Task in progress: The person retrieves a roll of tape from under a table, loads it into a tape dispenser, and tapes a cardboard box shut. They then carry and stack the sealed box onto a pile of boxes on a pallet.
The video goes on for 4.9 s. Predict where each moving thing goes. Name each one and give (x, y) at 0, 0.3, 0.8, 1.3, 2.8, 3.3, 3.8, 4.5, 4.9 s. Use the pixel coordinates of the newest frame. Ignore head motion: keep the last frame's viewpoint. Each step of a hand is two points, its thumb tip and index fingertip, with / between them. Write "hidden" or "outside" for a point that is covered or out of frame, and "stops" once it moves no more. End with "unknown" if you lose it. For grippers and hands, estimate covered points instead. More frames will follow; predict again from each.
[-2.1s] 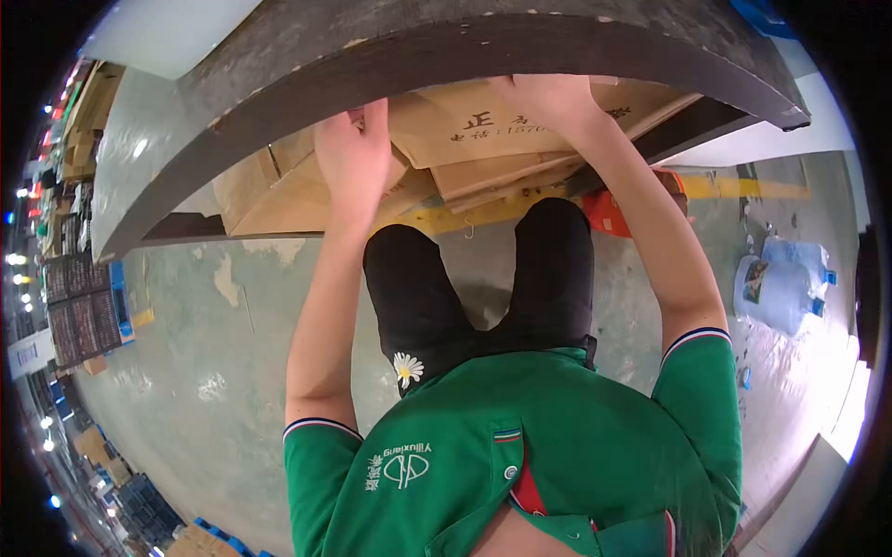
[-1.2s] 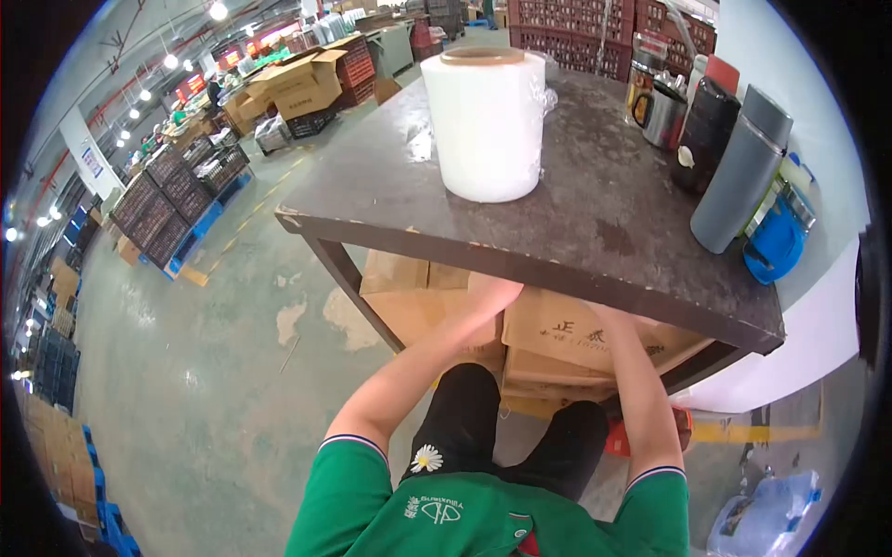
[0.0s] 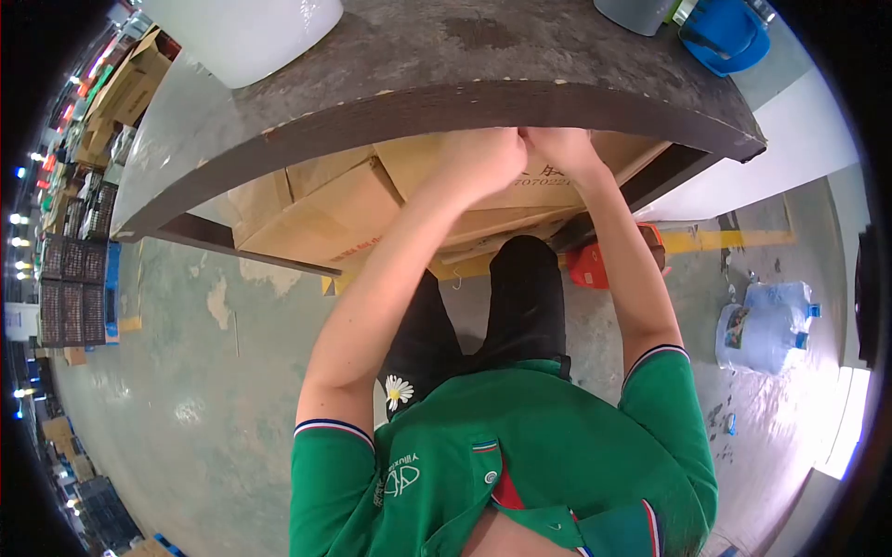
yellow tape roll: hidden hidden hidden hidden hidden hidden (596, 227) (609, 180) (613, 180)
cardboard tape carton with printed phone number: (509, 170) (518, 174) (525, 171) (535, 168) (493, 175) (492, 179) (482, 178) (482, 182) (486, 175)
left hand: (516, 136)/(512, 123) (420, 119)/(399, 97) (442, 117)/(427, 105) (405, 95)/(394, 78) (445, 98)/(436, 103) (451, 106)/(443, 105) (465, 121)/(459, 114) (465, 119)/(464, 113) (526, 111)/(516, 96)
right hand: (503, 117)/(511, 96) (525, 88)/(539, 78) (572, 86)/(575, 77) (677, 102)/(668, 89) (562, 97)/(564, 85) (503, 135)/(500, 106) (625, 249)/(619, 221) (603, 191)/(619, 159) (605, 193)/(623, 151)

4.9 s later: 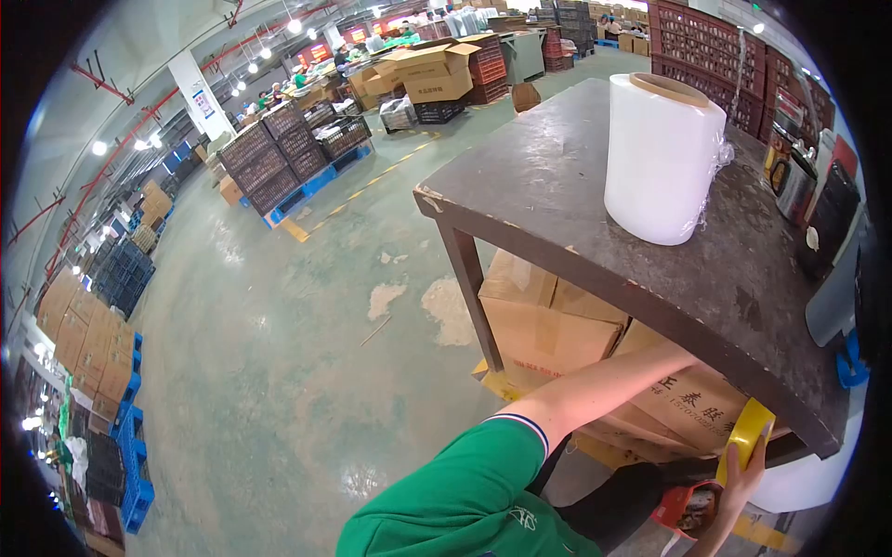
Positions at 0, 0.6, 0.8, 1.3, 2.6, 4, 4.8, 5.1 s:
yellow tape roll: (746, 441) (742, 442) (743, 442) (743, 444) (142, 43) (227, 58) (315, 39) (333, 35)
left hand: (734, 367)/(732, 351) (741, 376)/(740, 360) (743, 378)/(742, 360) (729, 370)/(725, 353) (140, 80)/(211, 87) (191, 62)/(196, 68) (304, 46)/(317, 49) (322, 42)/(329, 45)

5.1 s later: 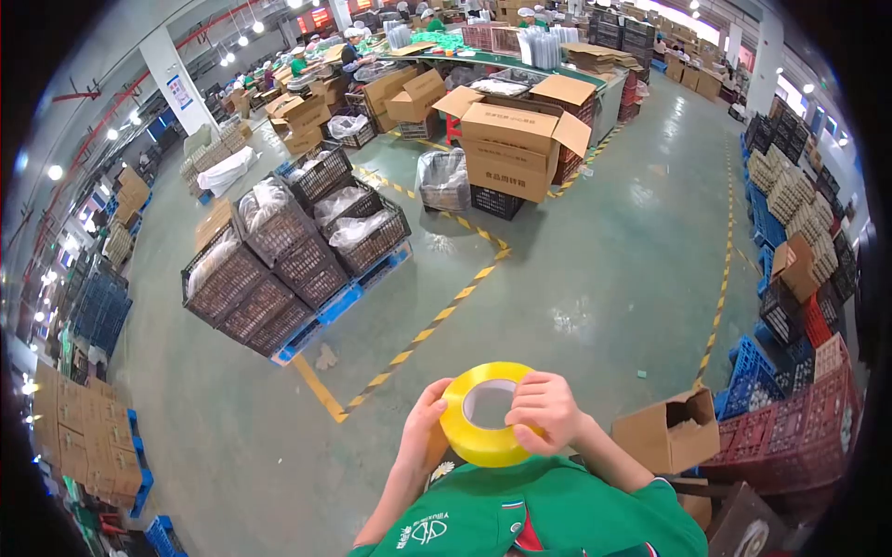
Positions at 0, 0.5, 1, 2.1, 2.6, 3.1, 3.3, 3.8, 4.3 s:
yellow tape roll: (492, 414) (493, 219) (476, 147) (416, 94) (387, 95) (405, 75) (415, 77) (421, 80) (397, 82)
left hand: (442, 400)/(455, 381) (457, 208)/(471, 207) (452, 143)/(463, 150) (403, 96)/(408, 99) (368, 101)/(375, 102) (389, 75)/(393, 81) (400, 79)/(403, 81) (410, 80)/(415, 84) (388, 86)/(390, 89)
right hand: (520, 422)/(520, 422) (509, 219)/(508, 221) (490, 138)/(488, 143) (422, 87)/(422, 90) (391, 84)/(393, 88) (412, 70)/(412, 73) (422, 70)/(421, 73) (430, 71)/(428, 78) (404, 70)/(404, 78)

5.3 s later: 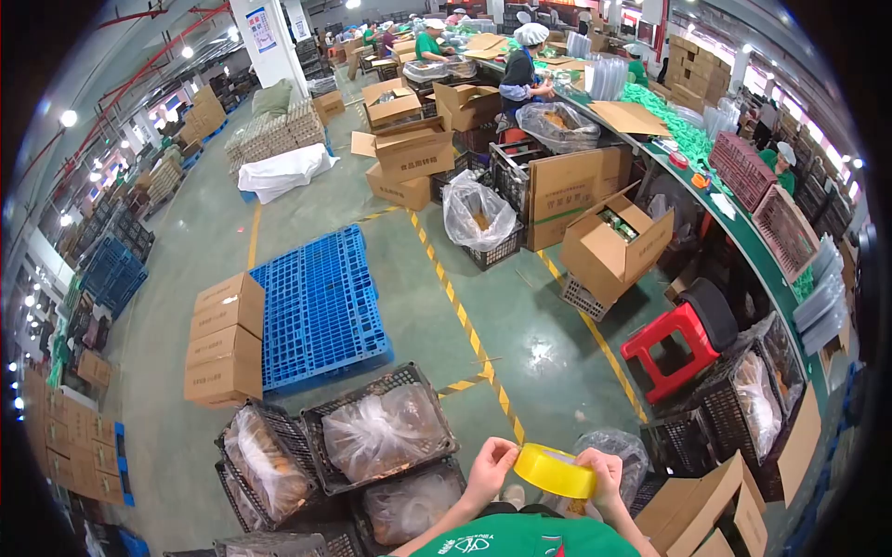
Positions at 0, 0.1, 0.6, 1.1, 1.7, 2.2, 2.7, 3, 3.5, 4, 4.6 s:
yellow tape roll: (556, 471) (549, 464) (602, 393) (614, 316) (630, 266) (679, 245) (688, 237) (680, 224) (631, 214) (597, 222) (653, 196)
left hand: (514, 451)/(514, 449) (507, 445)/(505, 443) (553, 373)/(551, 371) (605, 301)/(603, 299) (629, 243)/(625, 242) (662, 229)/(656, 218) (691, 237)/(678, 224) (679, 223)/(676, 217) (614, 209)/(610, 211) (589, 206)/(582, 211) (646, 180)/(641, 188)
right hand: (593, 460)/(577, 470) (585, 450)/(571, 461) (637, 376)/(615, 391) (616, 317)/(612, 305) (617, 270)/(613, 261) (682, 245)/(679, 237) (694, 232)/(690, 228) (684, 218)/(682, 214) (647, 210)/(641, 203) (693, 194)/(692, 196) (703, 187)/(704, 192)

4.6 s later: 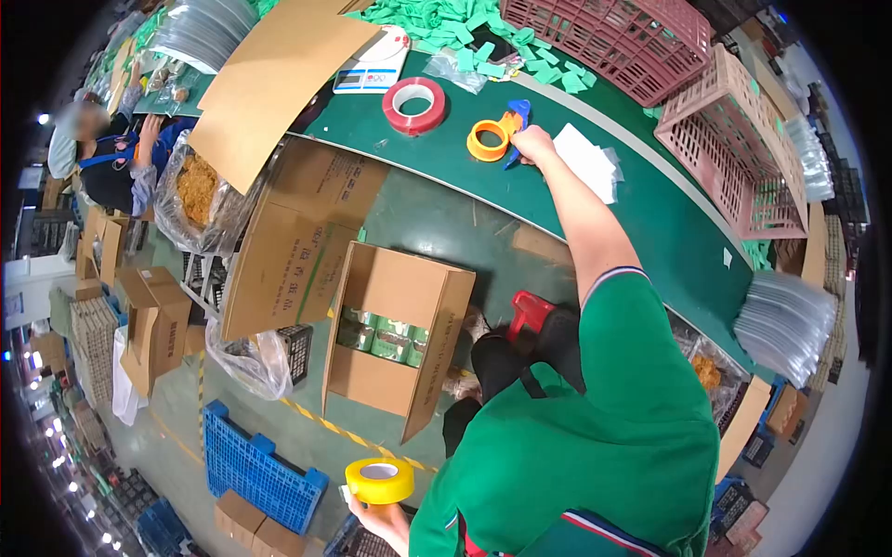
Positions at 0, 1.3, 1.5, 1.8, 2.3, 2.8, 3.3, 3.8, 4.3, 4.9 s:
yellow tape roll: (379, 479) (303, 438) (248, 496) outside (265, 545) (302, 509) (332, 520) (339, 519) (356, 552) hidden
orange and blue tape dispenser: (500, 135) (332, 281) (310, 429) (286, 502) (303, 511) (340, 494) (362, 507) (366, 503) (384, 516) (364, 537)
left hand: (350, 497)/(354, 478) (273, 454)/(265, 440) (235, 523)/(221, 508) outside outside/(256, 556) (296, 529)/(289, 520) (333, 526)/(329, 531) (340, 534)/(341, 542) outside/(343, 555) outside/(325, 547)
right hand: (514, 139)/(519, 147) (344, 351)/(349, 297) (323, 482)/(296, 488) (315, 531)/(283, 535) (329, 538)/(293, 527) (361, 533)/(328, 499) (377, 543)/(353, 511) (385, 535)/(361, 507) (387, 556)/(342, 518) outside/(339, 545)

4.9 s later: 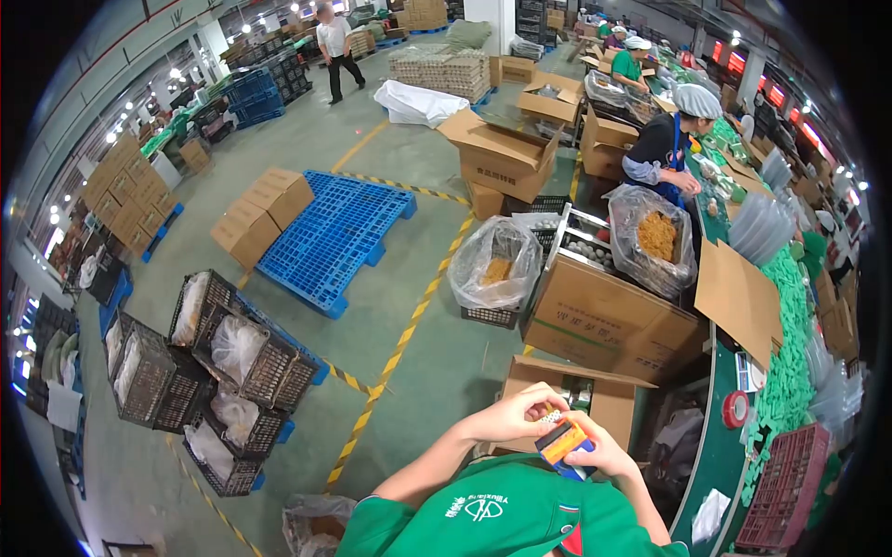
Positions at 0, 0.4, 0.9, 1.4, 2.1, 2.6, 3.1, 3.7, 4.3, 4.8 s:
yellow tape roll: hidden hidden hidden (611, 420) (571, 396) (524, 399) (515, 396) (555, 405) (567, 416) hidden
orange and blue tape dispenser: (563, 444) (591, 438) (625, 431) (627, 417) (581, 391) (535, 406) (522, 404) (562, 411) (577, 420) (561, 417)
cardboard box of green packages: (571, 397) (571, 397) (571, 397) (561, 431) (557, 436) (547, 409) (547, 409) (547, 409) (549, 417) (549, 429)
left hand: (555, 428)/(564, 405) (578, 417)/(577, 414) (620, 403)/(617, 404) (523, 409)/(517, 399) (519, 407)/(499, 400) (519, 406)/(521, 406) (499, 395)/(501, 396) (461, 419)/(460, 420) (480, 390)/(478, 394) (488, 415)/(487, 418)
right hand: (563, 463)/(557, 420) (593, 453)/(582, 413) (628, 439)/(613, 403) (627, 416)/(625, 407) (575, 389)/(575, 386) (534, 411)/(527, 400) (520, 406)/(525, 395) (558, 412)/(563, 402) (574, 422)/(575, 413) (554, 412)/(565, 412)

